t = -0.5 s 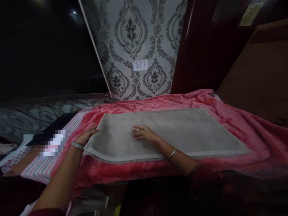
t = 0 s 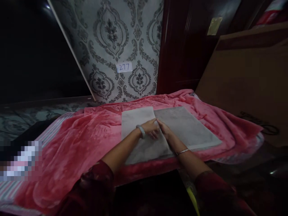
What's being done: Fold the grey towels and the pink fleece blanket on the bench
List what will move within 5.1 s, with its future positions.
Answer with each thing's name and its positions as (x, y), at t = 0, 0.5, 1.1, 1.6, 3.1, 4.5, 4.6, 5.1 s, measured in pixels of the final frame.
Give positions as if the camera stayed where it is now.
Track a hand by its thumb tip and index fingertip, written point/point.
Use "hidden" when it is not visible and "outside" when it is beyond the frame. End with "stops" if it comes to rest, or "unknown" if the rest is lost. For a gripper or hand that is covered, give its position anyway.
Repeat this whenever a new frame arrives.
grey towel: (160, 133) (160, 134) (161, 133) (161, 133) (161, 133) (132, 143) stops
right hand: (154, 118)/(145, 124) (153, 122)/(151, 121) (159, 120)/(158, 121) (160, 116)/(159, 116) (159, 129)/(156, 122) (130, 132)/(127, 124) (126, 128)/(124, 119) (127, 127)/(127, 120)

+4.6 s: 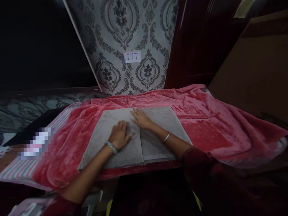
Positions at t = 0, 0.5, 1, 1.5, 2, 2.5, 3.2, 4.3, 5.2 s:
grey towel: (138, 136) (138, 136) (138, 136) (140, 135) (126, 135) (118, 139) (116, 137) (119, 142) (136, 117)
left hand: (130, 132)/(126, 122) (138, 139)/(135, 128) (138, 140)/(138, 129) (140, 141)/(141, 130) (137, 140)/(139, 130) (98, 138)/(105, 135) (83, 142)/(86, 134) (93, 155)/(84, 150) (93, 133)/(97, 132)
right hand: (132, 120)/(129, 112) (133, 119)/(132, 113) (176, 126)/(177, 117) (179, 129)/(175, 126) (139, 109)/(135, 99) (109, 130)/(110, 123) (95, 171)/(80, 173) (118, 116)/(116, 112) (165, 110)/(164, 111)

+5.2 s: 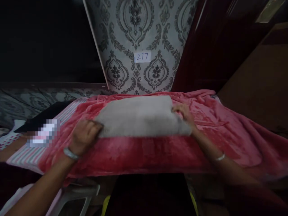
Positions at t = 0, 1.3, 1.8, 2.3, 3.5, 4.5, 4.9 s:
grey towel: (142, 118) (145, 131) (146, 137) stops
left hand: (99, 129)/(103, 128) (121, 127)/(119, 127) unknown
right hand: (172, 113)/(171, 114) (171, 124)/(169, 119) (176, 131)/(172, 127) (179, 132)/(176, 126) (167, 123)/(171, 116) (177, 149)/(176, 137) (155, 124)/(152, 115)

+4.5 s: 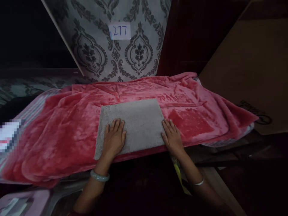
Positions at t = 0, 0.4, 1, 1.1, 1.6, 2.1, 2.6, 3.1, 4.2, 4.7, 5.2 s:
grey towel: (131, 126) (131, 126) (131, 126) (131, 126) (131, 126) (131, 126) (132, 127) (132, 127) (130, 115) stops
left hand: (124, 130)/(123, 121) (118, 118)/(121, 110) (115, 109)/(115, 105) (115, 110)/(116, 105) (99, 107)/(101, 98) (119, 125)/(117, 118) (106, 122)/(100, 115) (111, 126)/(109, 121) (99, 111)/(97, 106) (117, 117)/(116, 109) (118, 117)/(116, 109)
right hand: (162, 133)/(161, 122) (140, 112)/(137, 103) (133, 107)/(135, 101) (141, 105)/(144, 99) (134, 109)/(136, 100) (134, 128)/(135, 117) (161, 119)/(164, 111) (156, 117)/(154, 115) (155, 107)/(156, 99) (123, 124)/(124, 113) (155, 115)/(158, 107)

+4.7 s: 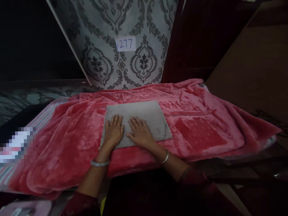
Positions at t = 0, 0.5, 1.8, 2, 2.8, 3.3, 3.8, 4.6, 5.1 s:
grey towel: (135, 123) (135, 123) (135, 123) (135, 123) (135, 123) (135, 124) (135, 124) (134, 124) (135, 132)
left hand: (122, 125)/(121, 117) (122, 125)/(121, 116) (143, 121)/(140, 111) (130, 118)/(132, 111) (117, 117)/(111, 111) (112, 123)/(112, 124) (112, 124)/(112, 123) (107, 126)/(108, 122) (88, 147)/(102, 139)
right hand: (128, 133)/(129, 121) (161, 124)/(163, 115) (140, 109)/(140, 105) (140, 108)/(140, 104) (158, 114)/(159, 107) (158, 113)/(158, 105) (160, 117)/(158, 110) (162, 116)/(159, 112) (163, 126)/(161, 125)

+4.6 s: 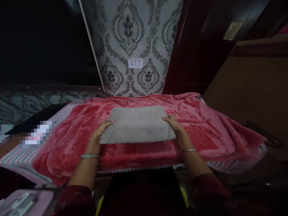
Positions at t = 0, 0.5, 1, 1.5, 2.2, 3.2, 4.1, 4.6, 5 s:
grey towel: (138, 124) (138, 130) (138, 130) (138, 131) (143, 134) (141, 129) (137, 123) stops
left hand: (116, 123)/(117, 121) (101, 137)/(111, 133) (127, 140)/(123, 133) (127, 142)/(122, 135) (113, 127)/(114, 128) (118, 118)/(116, 119) (117, 124)/(116, 124) (120, 124)/(119, 117) (126, 131)/(127, 123)
right hand: (161, 119)/(159, 116) (162, 127)/(160, 127) (162, 124)/(165, 119) (155, 118)/(157, 112) (156, 116)/(160, 113) (156, 115)/(158, 112) (157, 124)/(157, 118) (140, 127)/(139, 117) (144, 135)/(147, 125)

